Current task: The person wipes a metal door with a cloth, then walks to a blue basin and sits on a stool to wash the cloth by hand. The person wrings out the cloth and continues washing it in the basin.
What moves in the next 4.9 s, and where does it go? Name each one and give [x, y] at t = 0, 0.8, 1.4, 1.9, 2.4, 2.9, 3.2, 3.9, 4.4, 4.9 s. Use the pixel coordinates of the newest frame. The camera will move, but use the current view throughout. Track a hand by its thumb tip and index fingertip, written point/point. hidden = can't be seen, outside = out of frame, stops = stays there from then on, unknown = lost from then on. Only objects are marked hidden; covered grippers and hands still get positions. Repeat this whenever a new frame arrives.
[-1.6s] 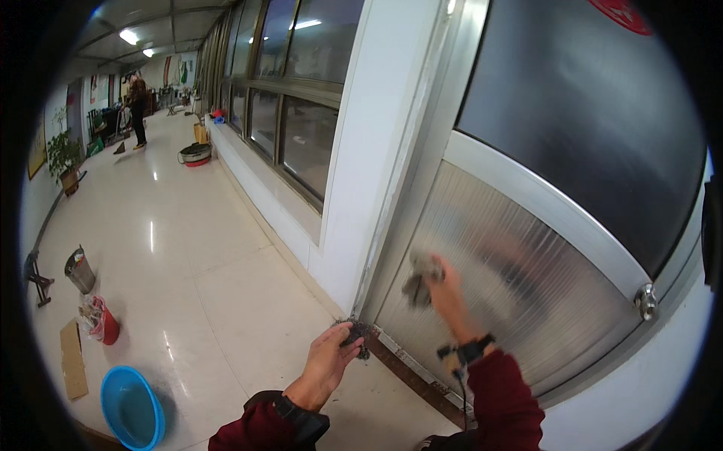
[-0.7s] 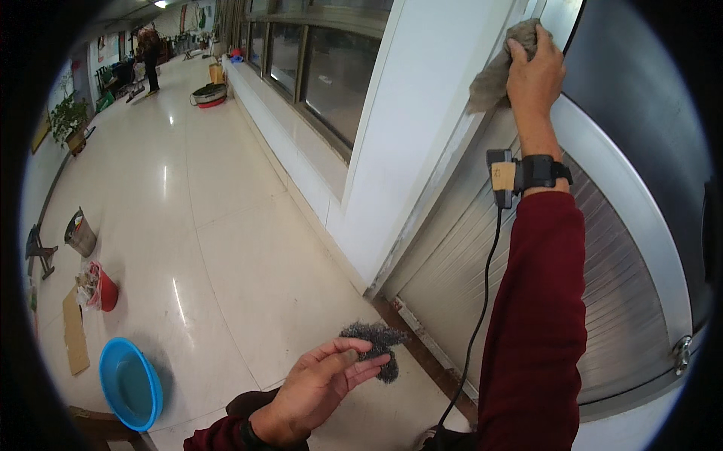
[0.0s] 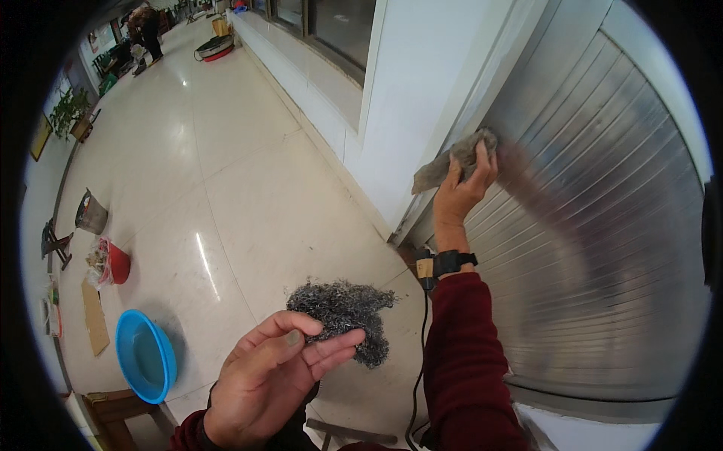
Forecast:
gray-brown cleaning cloth: [456, 159] [400, 258] [487, 328] [477, 381] [493, 351] [387, 278] [359, 269] [386, 310] [390, 301] [388, 299]
steel wool scrubber: [345, 316] [386, 297] [381, 300] [414, 339] [439, 367] [422, 316] [400, 307] [427, 343] [422, 332] [418, 331]
left hand: [299, 331]/[313, 328] [341, 308]/[357, 303] [355, 291]/[368, 282] [441, 356]/[452, 347] [453, 337]/[455, 347] [392, 274]/[399, 268] [366, 263]/[376, 257] [374, 311]/[400, 291] [377, 296]/[401, 285] [379, 297]/[397, 283]
right hand: [454, 155]/[479, 142] [410, 244]/[417, 239] [480, 328]/[488, 304] [509, 380]/[511, 339] [509, 361]/[531, 339] [573, 379]/[579, 359] [647, 387]/[647, 378] [670, 363]/[688, 352] stops

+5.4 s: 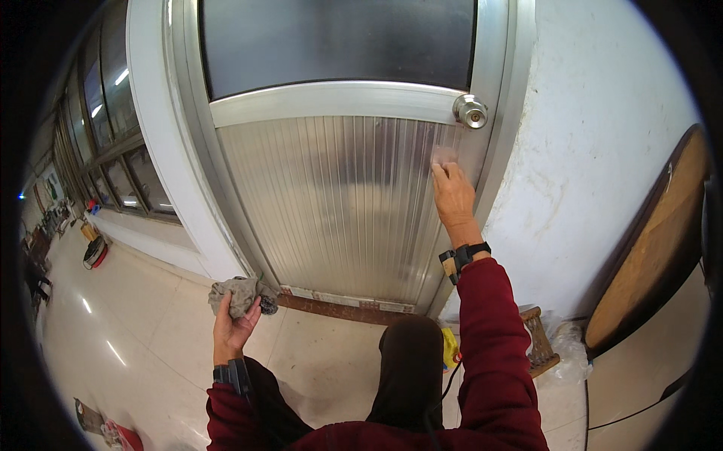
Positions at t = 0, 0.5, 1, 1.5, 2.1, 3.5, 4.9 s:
gray-brown cleaning cloth: [237, 295] [242, 294] [258, 290] [291, 306] [375, 215] [448, 161] [298, 316]
steel wool scrubber: [269, 303] [272, 304] [288, 307] [315, 333] [313, 319] [307, 311] hidden
left hand: [228, 293]/[240, 287] [233, 292]/[246, 287] [249, 289]/[265, 283] [288, 305]/[302, 299] [295, 308]/[310, 311] [286, 305]/[301, 307] [283, 295]/[296, 295]
right hand: [440, 175]/[436, 154] [439, 169]/[437, 148] [386, 221]/[389, 214] [320, 298]/[321, 274] [382, 216]/[391, 195] [452, 161]/[463, 137] [442, 161]/[461, 140]

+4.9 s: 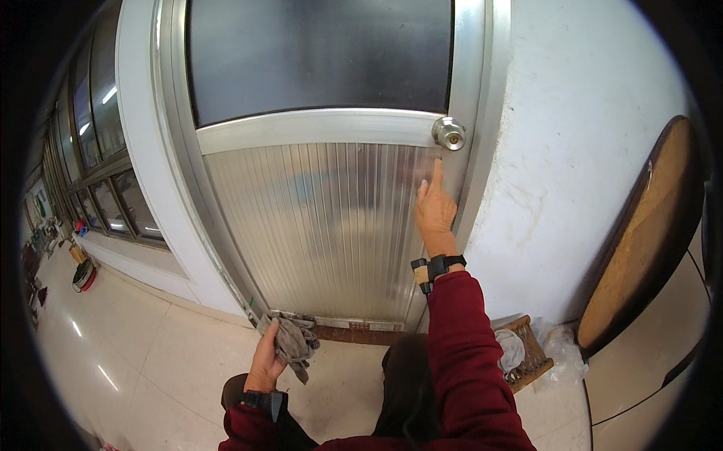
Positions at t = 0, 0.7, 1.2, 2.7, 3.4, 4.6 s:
right hand: [424, 182]/[441, 161] [426, 224]/[435, 196] [424, 231]/[430, 206] [368, 223]/[369, 214] [378, 210]/[400, 178] [451, 140]/[446, 132]

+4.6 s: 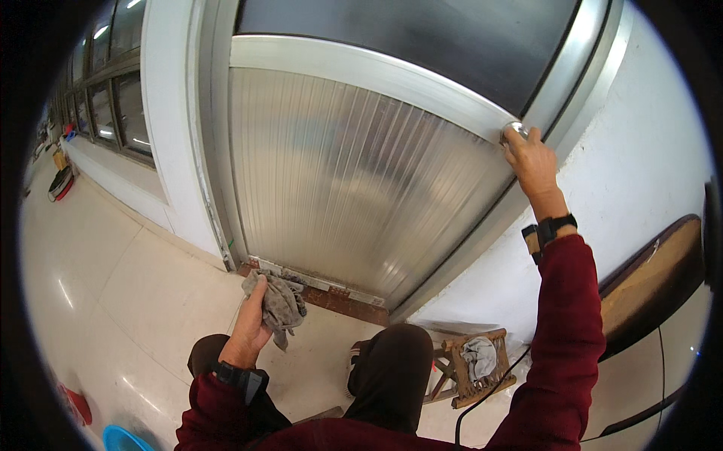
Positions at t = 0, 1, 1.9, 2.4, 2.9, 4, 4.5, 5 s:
gray-brown cleaning cloth: [279, 302] [274, 306] [209, 309] [217, 307] [233, 307] [237, 299] stops
metal door with frosted glass: [382, 73] [364, 64] [342, 52] [311, 46] [282, 132] stops
left hand: [263, 277]/[279, 278] [258, 280]/[275, 284] [181, 294]/[205, 288] [191, 286]/[211, 284] [206, 279]/[225, 281] [209, 275]/[231, 276] [200, 273]/[224, 275] [201, 272]/[226, 275]
right hand: [512, 146]/[511, 136] [332, 254]/[335, 235] [260, 124]/[274, 117] [311, 289]/[306, 279] [303, 306]/[302, 292] [290, 321]/[287, 306] [373, 280]/[366, 262] [411, 342]/[423, 328]

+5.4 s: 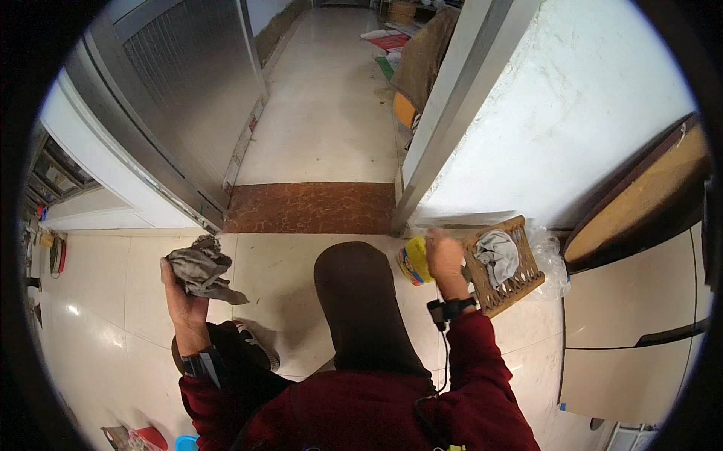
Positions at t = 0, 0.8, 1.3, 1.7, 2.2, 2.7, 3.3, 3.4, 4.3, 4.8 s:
gray-brown cleaning cloth: [201, 268] [198, 269] [188, 272] [184, 287] [233, 312] [185, 380] outside outside outside outside
yellow detergent bottle: [415, 260] [416, 264] [421, 254] [445, 265] [418, 260] [293, 234] [140, 281] [119, 284] [80, 331] [72, 361]
light gray rag: [497, 255] [463, 232] [463, 249] [462, 260] [461, 271] [356, 237] [149, 254] [125, 262] [67, 308] [58, 344]
left hand: [162, 260]/[187, 249] [164, 259]/[184, 247] [151, 268]/[169, 254] [160, 288]/[183, 279] [216, 309]/[236, 303] [173, 384]/[183, 368] outside outside unknown
right hand: [428, 243]/[432, 233] [501, 201]/[482, 194] [432, 254]/[441, 253] [457, 265]/[460, 265] [437, 255]/[440, 253] [349, 226]/[349, 214] [164, 246]/[163, 232] [139, 252]/[139, 237] [79, 314]/[80, 308] [67, 347]/[67, 341]

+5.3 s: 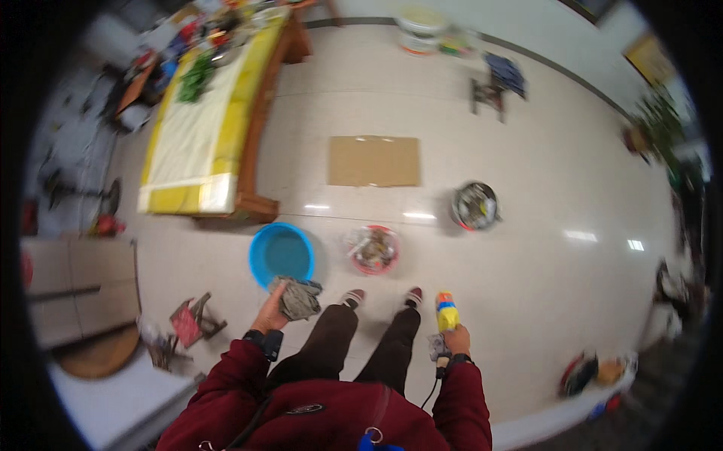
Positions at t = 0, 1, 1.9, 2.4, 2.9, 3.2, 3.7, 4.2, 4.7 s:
gray-brown cleaning cloth: [298, 298] [295, 352] [249, 386] [221, 395] [212, 382] [197, 373] [193, 345] [204, 345] [198, 348]
yellow detergent bottle: [446, 312] [453, 291] [275, 262] [227, 272] [201, 267] [201, 257] [218, 233] [229, 221] [206, 230]
light gray rag: [437, 346] [472, 315] [314, 265] [255, 278] [225, 276] [222, 268] [236, 242] [244, 222] [215, 260]
left hand: [284, 283]/[300, 284] [276, 347]/[289, 339] [239, 396]/[242, 384] [212, 403]/[215, 392] [202, 390]/[207, 381] [188, 380]/[194, 370] [186, 350]/[193, 342] [197, 351]/[204, 343] [191, 353]/[199, 345]
right hand: [445, 331]/[453, 329] [467, 299]/[476, 295] [295, 259]/[299, 243] [240, 268]/[248, 259] [212, 265]/[219, 257] [212, 256]/[219, 250] [228, 233]/[235, 228] [235, 216]/[241, 205] [209, 259]/[213, 252]

